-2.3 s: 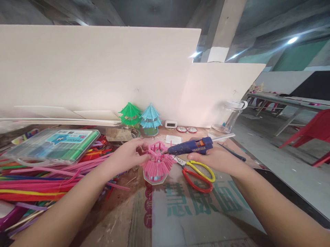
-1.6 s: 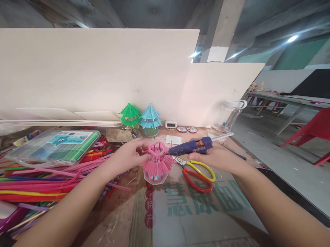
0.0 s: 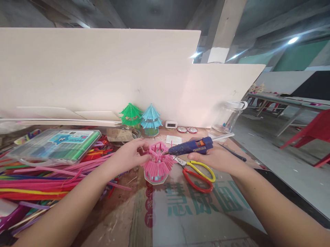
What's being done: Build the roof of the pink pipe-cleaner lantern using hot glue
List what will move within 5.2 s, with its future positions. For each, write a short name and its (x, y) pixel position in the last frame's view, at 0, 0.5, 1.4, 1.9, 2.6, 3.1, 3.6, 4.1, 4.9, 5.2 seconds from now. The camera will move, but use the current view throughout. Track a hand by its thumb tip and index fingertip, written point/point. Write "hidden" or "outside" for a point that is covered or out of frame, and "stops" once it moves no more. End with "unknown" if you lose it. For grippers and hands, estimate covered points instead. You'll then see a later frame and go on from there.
dark blue hot glue gun: (192, 147) (193, 146) hidden (186, 126) (180, 136) hidden hidden hidden hidden hidden
left hand: (152, 155)/(149, 156) (152, 155)/(149, 156) (150, 154)/(151, 155) (137, 139)/(137, 140) (142, 141)/(144, 142) (148, 150)/(148, 154) (155, 161)/(154, 140) (156, 149)/(156, 145) (153, 147)/(155, 149) (151, 148)/(156, 150)
right hand: (186, 153)/(179, 150) (185, 154)/(179, 152) (193, 140)/(193, 154) (181, 131)/(182, 131) (203, 130)/(203, 130) (154, 150)/(151, 151) (160, 149)/(161, 151) (161, 144)/(160, 149) (160, 149)/(160, 152) (163, 148)/(160, 154)

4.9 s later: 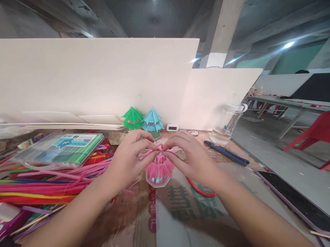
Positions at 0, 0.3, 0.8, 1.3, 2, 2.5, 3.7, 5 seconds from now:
left hand: (156, 149)/(158, 151) (154, 150)/(159, 153) (156, 149)/(156, 152) (155, 150)/(157, 153) (159, 153)/(159, 148) (162, 162)/(159, 140) (162, 154)/(164, 142) (163, 155)/(162, 165)
right hand: (163, 151)/(163, 154) (166, 150)/(163, 156) (165, 150)/(165, 153) (166, 151)/(165, 157) (163, 150)/(163, 153) (163, 150)/(161, 155) (168, 138)/(179, 153) (168, 163)/(162, 151)

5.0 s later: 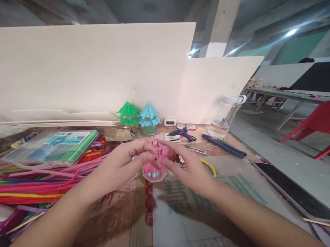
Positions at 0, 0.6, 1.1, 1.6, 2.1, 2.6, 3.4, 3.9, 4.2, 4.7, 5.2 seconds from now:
left hand: (155, 151)/(155, 161) (142, 139)/(150, 135) (155, 152)/(161, 148) (126, 127)/(133, 124) (136, 133)/(138, 133) (154, 148)/(157, 145) (155, 150)/(156, 146) (153, 150)/(154, 149) stops
right hand: (162, 158)/(156, 146) (164, 155)/(156, 156) (160, 164)/(154, 140) (200, 126)/(195, 138) (231, 114)/(222, 113) (163, 155)/(155, 155) (161, 157)/(156, 165) (160, 157)/(155, 164) (161, 157)/(156, 165) (160, 158)/(155, 163) (160, 158)/(154, 163)

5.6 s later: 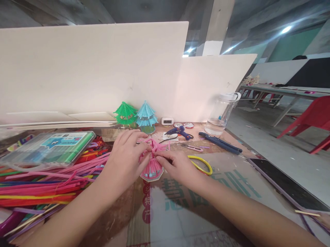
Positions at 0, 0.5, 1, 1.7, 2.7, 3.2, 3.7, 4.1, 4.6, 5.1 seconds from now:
left hand: (149, 150)/(151, 150) (146, 157)/(144, 134) (159, 159)/(157, 136) (162, 159)/(163, 147) (149, 172)/(151, 140) (157, 183)/(151, 156) (150, 177)/(149, 164) (147, 177)/(146, 166) (149, 178)/(149, 168) (148, 178)/(150, 168)
right hand: (156, 158)/(150, 161) (163, 149)/(159, 155) (163, 152)/(157, 152) (163, 154)/(159, 158) (184, 128)/(179, 129) (178, 147)/(172, 146) (167, 143)/(162, 145) (159, 160)/(155, 159) (172, 140)/(173, 148) (183, 134)/(177, 133)

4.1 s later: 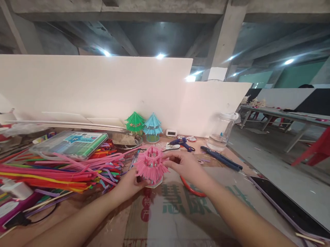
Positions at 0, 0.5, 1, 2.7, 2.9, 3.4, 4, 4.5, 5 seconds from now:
right hand: (162, 162)/(159, 162) (174, 145)/(175, 152) (184, 140)/(180, 141) (191, 144)/(187, 139) (176, 152)/(171, 141) (161, 159)/(161, 158) (166, 157)/(167, 160) (175, 153)/(184, 161) (182, 149)/(189, 155)

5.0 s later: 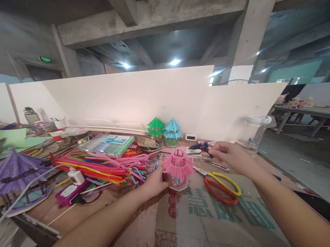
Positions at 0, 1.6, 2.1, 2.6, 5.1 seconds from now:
right hand: (206, 150)/(214, 157) (188, 163)/(191, 170) (217, 138)/(217, 150) (221, 139)/(214, 140) (201, 151)/(204, 155)

